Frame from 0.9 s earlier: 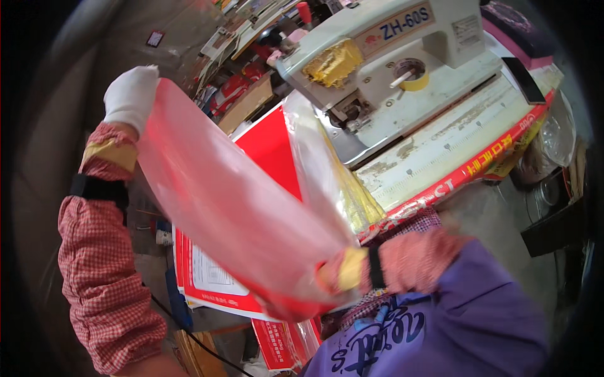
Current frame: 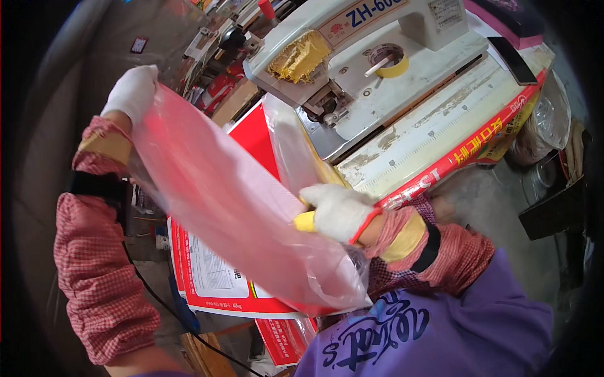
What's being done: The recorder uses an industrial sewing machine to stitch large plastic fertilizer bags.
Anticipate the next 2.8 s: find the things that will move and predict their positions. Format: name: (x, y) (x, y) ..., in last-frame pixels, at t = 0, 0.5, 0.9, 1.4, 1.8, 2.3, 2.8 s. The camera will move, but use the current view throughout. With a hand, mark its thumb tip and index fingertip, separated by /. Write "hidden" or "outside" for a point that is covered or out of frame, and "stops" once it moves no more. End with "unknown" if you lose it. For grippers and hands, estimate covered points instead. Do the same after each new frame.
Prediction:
red fertilizer bag with clear plastic liner: (236, 207) (310, 217) (316, 219) (307, 209) (298, 191) (280, 173) (277, 191)
left hand: (155, 79)/(153, 79) (294, 122)/(296, 118) (298, 120)/(301, 119) (290, 110)/(291, 107) (251, 104)/(252, 98) (311, 271)/(271, 238) (312, 170)/(310, 131)
right hand: (300, 219)/(303, 208) (400, 242)/(395, 238) (408, 238)/(406, 230) (384, 220)/(385, 208) (323, 146)/(330, 139) (331, 156)/(329, 144) (332, 149)/(330, 144)

